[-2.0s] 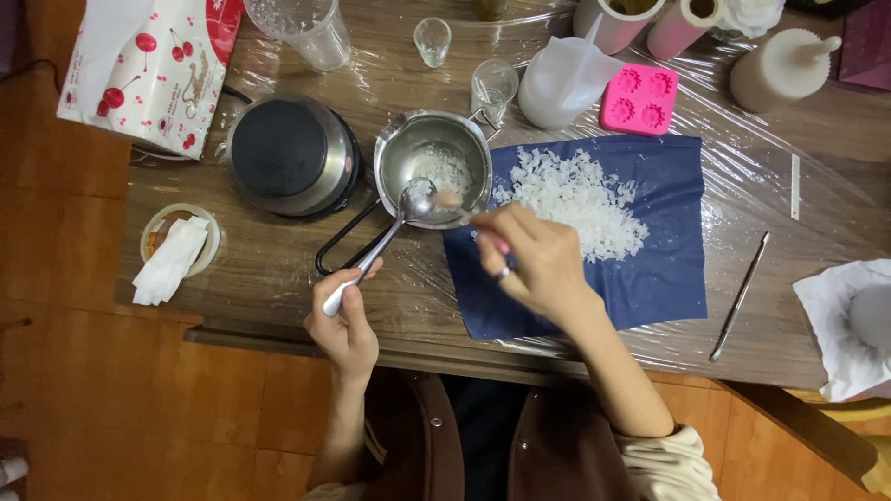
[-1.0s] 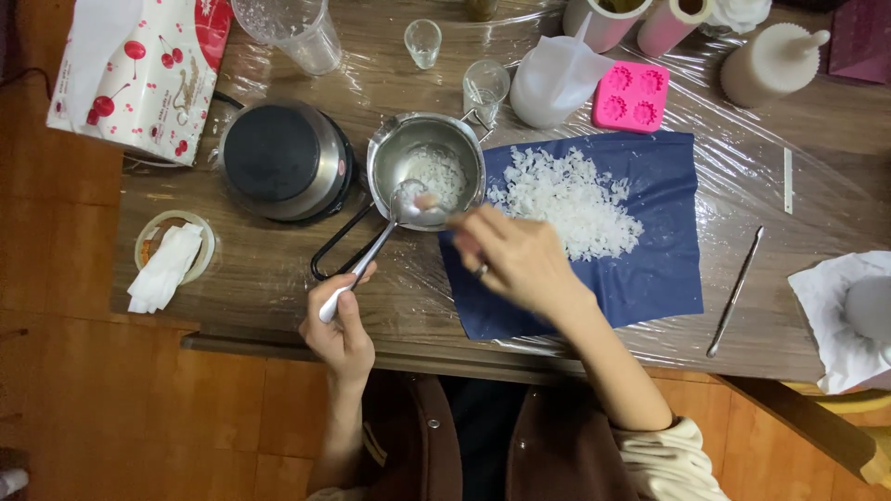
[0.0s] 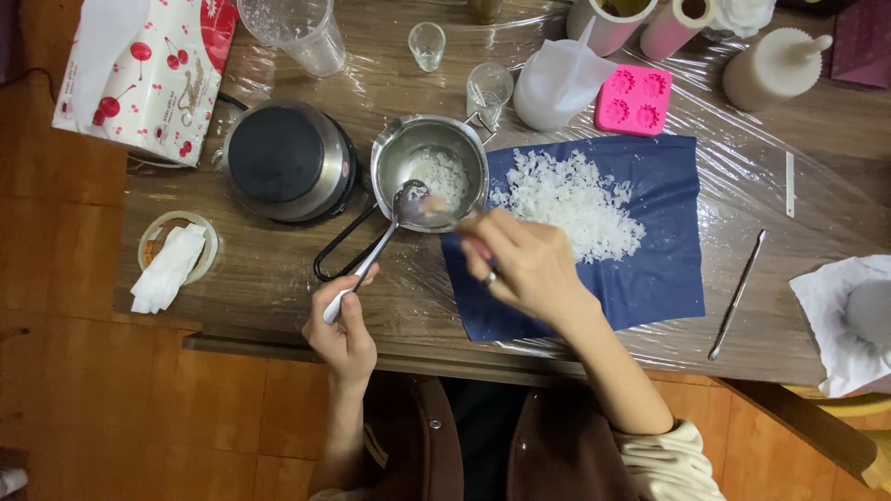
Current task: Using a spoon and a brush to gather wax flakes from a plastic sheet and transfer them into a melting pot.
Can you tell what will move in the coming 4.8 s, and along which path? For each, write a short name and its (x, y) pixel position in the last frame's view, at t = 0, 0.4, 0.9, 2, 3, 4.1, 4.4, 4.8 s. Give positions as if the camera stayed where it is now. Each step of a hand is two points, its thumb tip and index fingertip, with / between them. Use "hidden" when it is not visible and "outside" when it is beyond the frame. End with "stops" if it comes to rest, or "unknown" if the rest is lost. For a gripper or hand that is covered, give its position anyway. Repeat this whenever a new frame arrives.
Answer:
metal spoon: (379, 248) (378, 247) (379, 252) (384, 252) (387, 248) (398, 303) (435, 294) (453, 291)
pink-handled brush: (458, 227) (455, 226) (434, 229) (474, 226) (461, 233) (499, 249) (644, 289) (564, 280)
left hand: (347, 293)/(360, 278) (346, 294)/(360, 279) (347, 294)/(361, 281) (352, 295)/(367, 282) (350, 302)/(367, 287) (362, 347)/(371, 333) (406, 317)/(414, 312) (428, 306)/(436, 305)
right hand: (465, 244)/(461, 234) (462, 247)/(457, 235) (446, 248)/(436, 233) (471, 237)/(469, 230) (465, 245)/(459, 239) (497, 252)/(500, 251) (658, 276)/(649, 292) (558, 273)/(561, 283)

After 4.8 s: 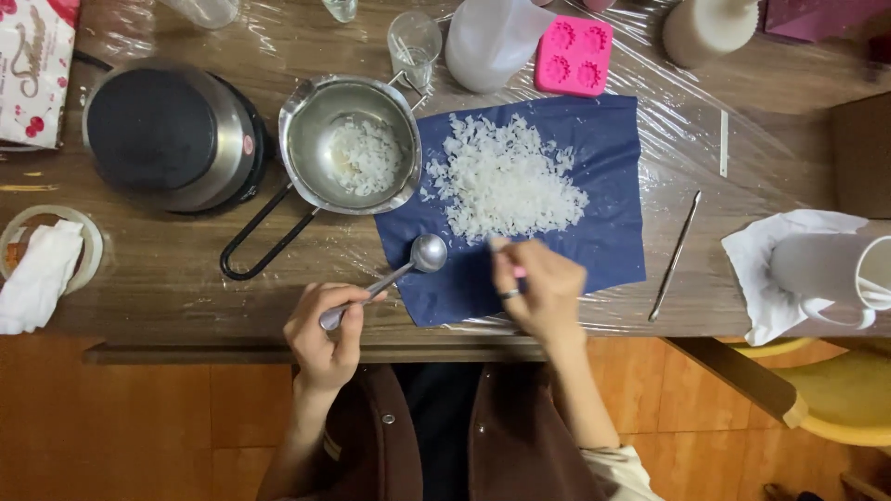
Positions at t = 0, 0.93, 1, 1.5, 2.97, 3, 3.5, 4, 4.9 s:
metal spoon: (387, 281) (389, 274) (388, 275) (390, 276) (400, 275) (400, 275) (400, 273) (403, 273) (409, 270)
pink-handled brush: (507, 259) (525, 254) (559, 254) (475, 257) (478, 265) (476, 268) (561, 249) (561, 256) (487, 258)
left hand: (358, 302)/(369, 298) (358, 295)/(370, 289) (359, 295)/(371, 290) (361, 298)/(371, 292) (374, 297)/(387, 291) (373, 297)/(386, 291) (374, 294)/(386, 288) (376, 293)/(388, 286) (379, 291)/(394, 284)
right hand: (501, 252)/(505, 261) (537, 249)/(533, 256) (572, 248)/(567, 256) (479, 256)/(477, 264) (480, 268)/(477, 272) (481, 271)/(478, 274) (568, 238)/(563, 250) (582, 254)/(571, 260) (493, 256)/(488, 263)

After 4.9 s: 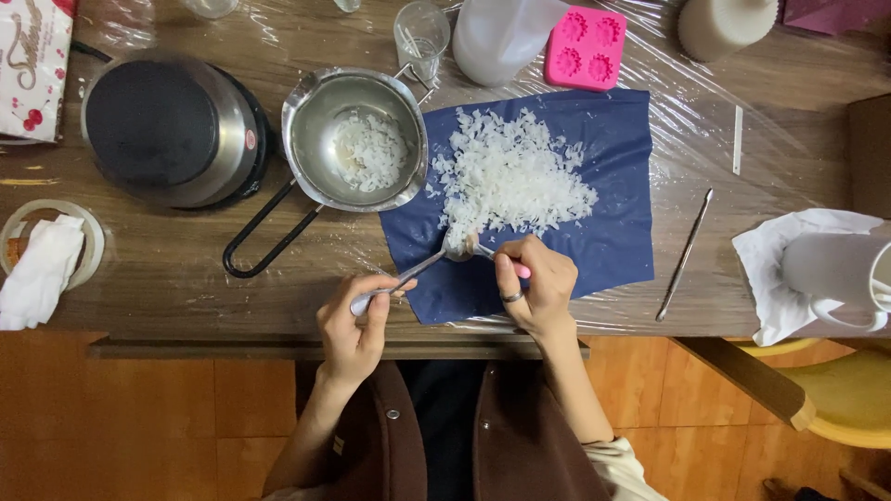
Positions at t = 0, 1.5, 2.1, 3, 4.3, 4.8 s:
metal spoon: (416, 270) (310, 250) (316, 240) stops
pink-handled brush: (496, 257) (377, 197) (408, 186) (382, 207) (391, 196) (400, 191)
left hand: (386, 291)/(401, 284) (281, 300)/(295, 283) (287, 295)/(302, 278) (297, 296)/(309, 277) stops
right hand: (502, 256)/(496, 262) (392, 218)/(380, 198) (414, 212)/(403, 196) (399, 230)/(385, 215) (404, 224)/(392, 207) (407, 223)/(394, 203)

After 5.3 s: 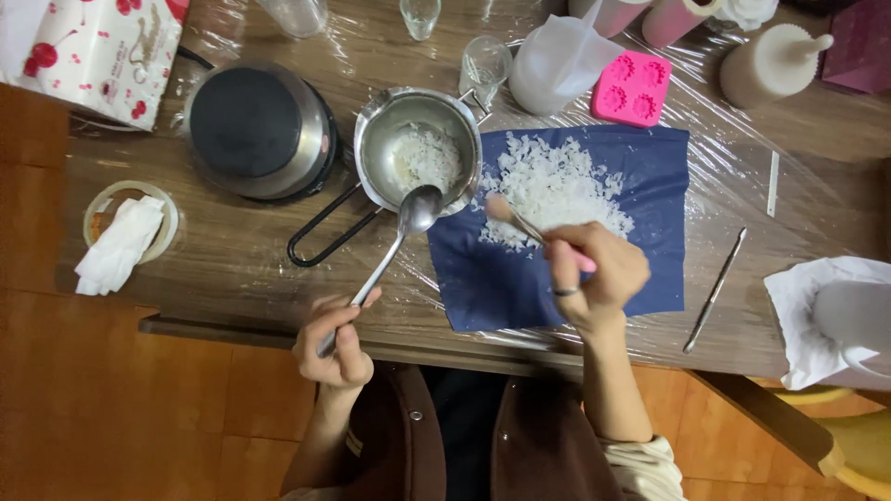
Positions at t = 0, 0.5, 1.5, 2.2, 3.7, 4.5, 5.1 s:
metal spoon: (383, 266) (415, 280) (459, 282) (450, 274) (439, 276) (457, 275) (458, 273)
pink-handled brush: (540, 237) (549, 255) (597, 276) (611, 281) (537, 278) (545, 269) (547, 265)
left hand: (353, 322)/(365, 306) (387, 325)/(397, 313) (435, 304)/(443, 300) (425, 298)/(434, 295) (409, 296)/(421, 295) (430, 296)/(440, 295) (426, 292)/(439, 291)
right hand: (553, 241)/(540, 243) (557, 249)/(553, 257) (609, 272)/(601, 281) (628, 273)/(620, 287) (548, 269)/(546, 283) (553, 268)/(549, 272) (551, 260)/(546, 264)

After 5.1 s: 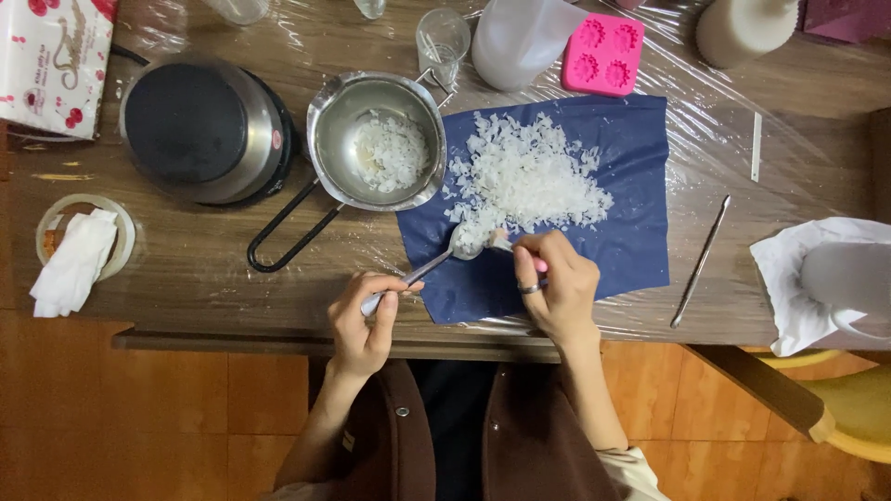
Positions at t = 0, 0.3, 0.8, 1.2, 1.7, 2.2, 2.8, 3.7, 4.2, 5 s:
metal spoon: (426, 269) (418, 270) (364, 261) (328, 242) (328, 247) (332, 244) (338, 245) (339, 245) (344, 235) (327, 247)
pink-handled brush: (519, 253) (512, 257) (490, 241) (389, 214) (401, 197) (417, 196) (411, 192) (393, 215) (434, 197) (490, 200)
left hand: (393, 291)/(408, 289) (383, 293)/(401, 290) (320, 301)/(344, 286) (297, 296)/(315, 282) (304, 293)/(319, 277) (310, 295)/(325, 279) (315, 300)/(331, 284) (315, 302)/(334, 286) (321, 300)/(338, 284) (306, 320)/(318, 301)
right hand: (522, 247)/(519, 252) (521, 256)/(514, 260) (501, 253)/(491, 244) (409, 232)/(399, 214) (415, 216)/(404, 197) (427, 230)/(415, 211) (416, 224)/(407, 207) (415, 239)/(406, 226) (434, 229)/(425, 215) (502, 217)/(491, 201)

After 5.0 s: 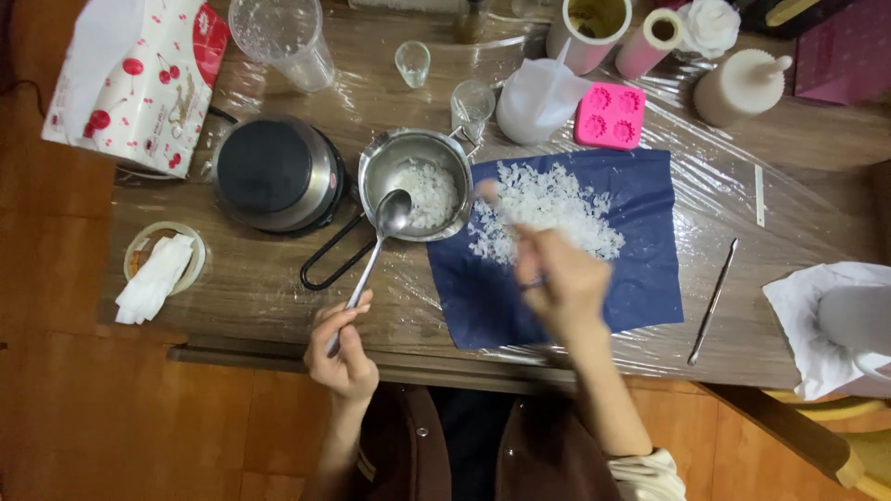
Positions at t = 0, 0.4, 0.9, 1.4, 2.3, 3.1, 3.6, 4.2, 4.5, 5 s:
metal spoon: (370, 266) (412, 300) (423, 300) (434, 305) (467, 293) (456, 297) stops
pink-handled brush: (511, 228) (507, 164) (516, 209) (679, 286) (584, 280) (551, 286) (545, 287) (546, 279) (602, 297) (591, 286)
left hand: (348, 327)/(359, 313) (379, 345)/(388, 335) (392, 339)/(400, 328) (406, 329)/(414, 324) (439, 312)/(448, 310) stops
right hand: (522, 244)/(512, 229) (513, 176)/(498, 158) (520, 217)/(510, 215) (693, 270)/(681, 288) (583, 272)/(589, 305) (559, 289)/(556, 294) (553, 281)/(552, 294) (553, 275)/(548, 283) (610, 279)/(603, 299) (601, 276)/(593, 293)

